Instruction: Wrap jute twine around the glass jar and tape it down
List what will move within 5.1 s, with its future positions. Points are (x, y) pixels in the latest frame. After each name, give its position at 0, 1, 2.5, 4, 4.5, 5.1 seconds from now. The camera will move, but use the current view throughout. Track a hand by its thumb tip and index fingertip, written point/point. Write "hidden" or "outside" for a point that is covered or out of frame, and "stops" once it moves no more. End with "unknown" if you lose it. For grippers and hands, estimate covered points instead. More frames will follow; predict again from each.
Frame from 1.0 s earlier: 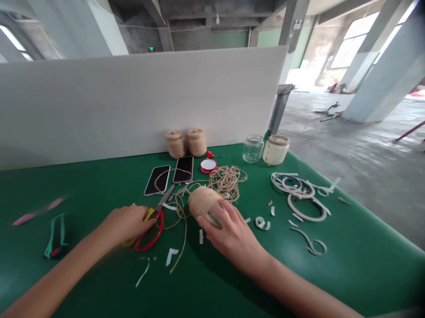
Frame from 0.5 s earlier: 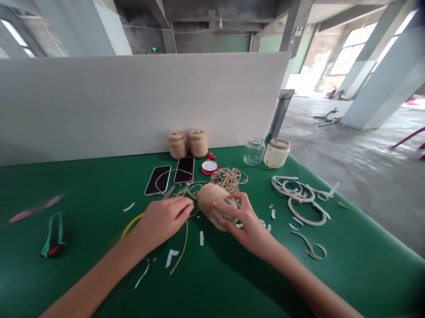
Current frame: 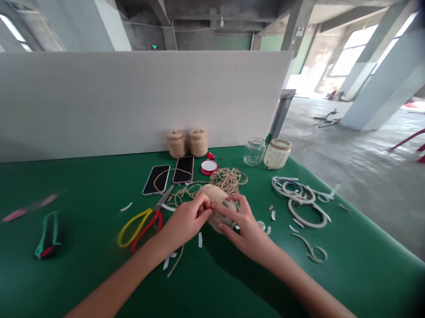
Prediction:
white tape roll with blue core: (287, 186) (287, 186) (289, 189) (255, 192) (200, 235) (196, 242)
left hand: (209, 209)/(209, 211) (211, 202)/(211, 206) (176, 207)/(176, 211) (181, 215)/(186, 211) (190, 230)/(197, 224) (190, 245)/(199, 232)
right hand: (224, 225)/(212, 207) (228, 215)/(226, 191) (264, 187)/(261, 181) (273, 201)/(269, 199) (209, 235)/(206, 246) (206, 253)/(205, 260)

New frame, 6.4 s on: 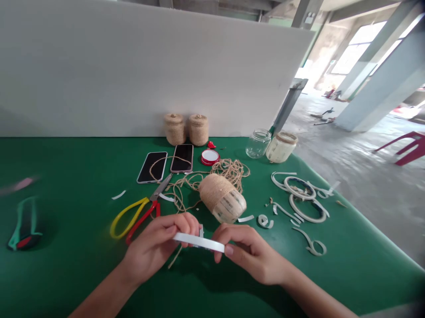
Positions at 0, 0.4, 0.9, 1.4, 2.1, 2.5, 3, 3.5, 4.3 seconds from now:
white tape roll with blue core: (200, 241) (198, 243) (200, 247) (207, 253) (200, 244) (204, 251) (206, 254) (205, 257) (203, 258)
left hand: (177, 222)/(181, 246) (177, 225)/(184, 245) (186, 230)/(185, 245) (205, 249)/(202, 254) (184, 216)/(186, 235) (202, 241)/(198, 262) (201, 241)/(195, 262) (202, 256)/(202, 268) (194, 264)/(200, 274)
right hand: (225, 246)/(216, 263) (221, 250)/(212, 265) (217, 256)/(208, 264) (211, 264)/(211, 270) (218, 256)/(211, 265) (214, 254)/(210, 266) (220, 257)/(209, 274) (211, 260)/(206, 277) (206, 263)/(205, 278)

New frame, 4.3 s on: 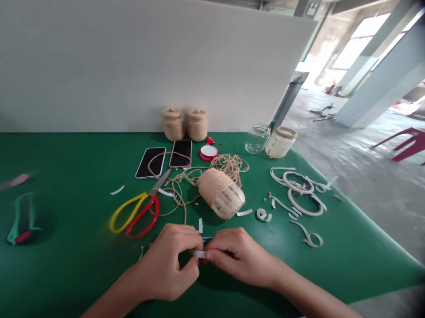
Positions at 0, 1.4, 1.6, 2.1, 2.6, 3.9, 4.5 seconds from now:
white tape roll with blue core: (202, 250) (203, 251) (207, 248) (219, 271) (222, 279) (206, 283) (212, 264)
left hand: (193, 256)/(199, 266) (190, 252)/(202, 265) (192, 244)/(208, 241) (201, 251)/(211, 260) (194, 249)/(202, 254) (202, 243)/(202, 245) (195, 259)/(197, 270)
right hand: (205, 255)/(204, 269) (209, 255)/(205, 267) (214, 241)/(210, 258) (216, 239)/(217, 262) (217, 233)/(221, 258) (203, 274)/(196, 278) (227, 253)/(219, 277)

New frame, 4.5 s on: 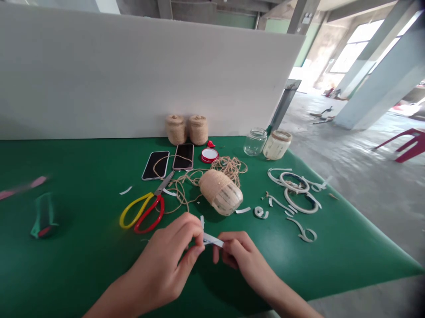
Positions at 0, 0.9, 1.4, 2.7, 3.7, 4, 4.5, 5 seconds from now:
white tape roll with blue core: (211, 242) (225, 252) (255, 222) (273, 212) stops
short white tape strip: hidden (230, 273) (210, 243) (206, 162) (192, 167) stops
right hand: (225, 243)/(218, 263) (242, 258)/(239, 277) (263, 233)/(256, 245) (234, 182)/(232, 186) (222, 190)/(222, 198) (221, 190)/(219, 196) (228, 206)/(217, 194) (225, 219)/(217, 194)

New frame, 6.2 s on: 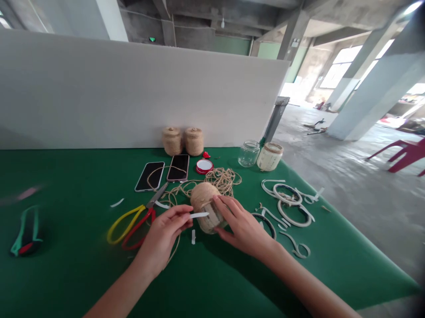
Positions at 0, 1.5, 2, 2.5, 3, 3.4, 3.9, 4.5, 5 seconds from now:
short white tape strip: (199, 215) (203, 209) (205, 209) (204, 209) (204, 209) (205, 208) (209, 204) hidden hidden
left hand: (191, 213)/(192, 209) (199, 209)/(196, 210) (199, 209)/(194, 210) (198, 212)/(195, 210) (198, 212)/(195, 211) (198, 211)/(195, 210) (204, 211)/(211, 211) (206, 208)/(214, 210) (206, 207)/(214, 210)
right hand: (219, 227)/(214, 197) (221, 227)/(207, 209) (221, 228)/(209, 208) (220, 228)/(208, 209) (219, 228)/(212, 205) (220, 228)/(211, 207) stops

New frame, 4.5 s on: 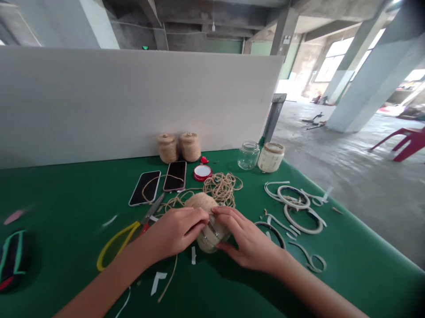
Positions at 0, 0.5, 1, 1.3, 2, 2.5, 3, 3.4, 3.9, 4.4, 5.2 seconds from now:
left hand: (204, 224)/(214, 226) (204, 223)/(214, 225) (206, 222)/(214, 223) (205, 222)/(212, 223) (204, 222)/(202, 229) (204, 219)/(211, 221) (206, 219)/(204, 225) (205, 222)/(204, 226) (204, 219)/(208, 224) (210, 216)/(213, 222) (204, 220)/(206, 220)

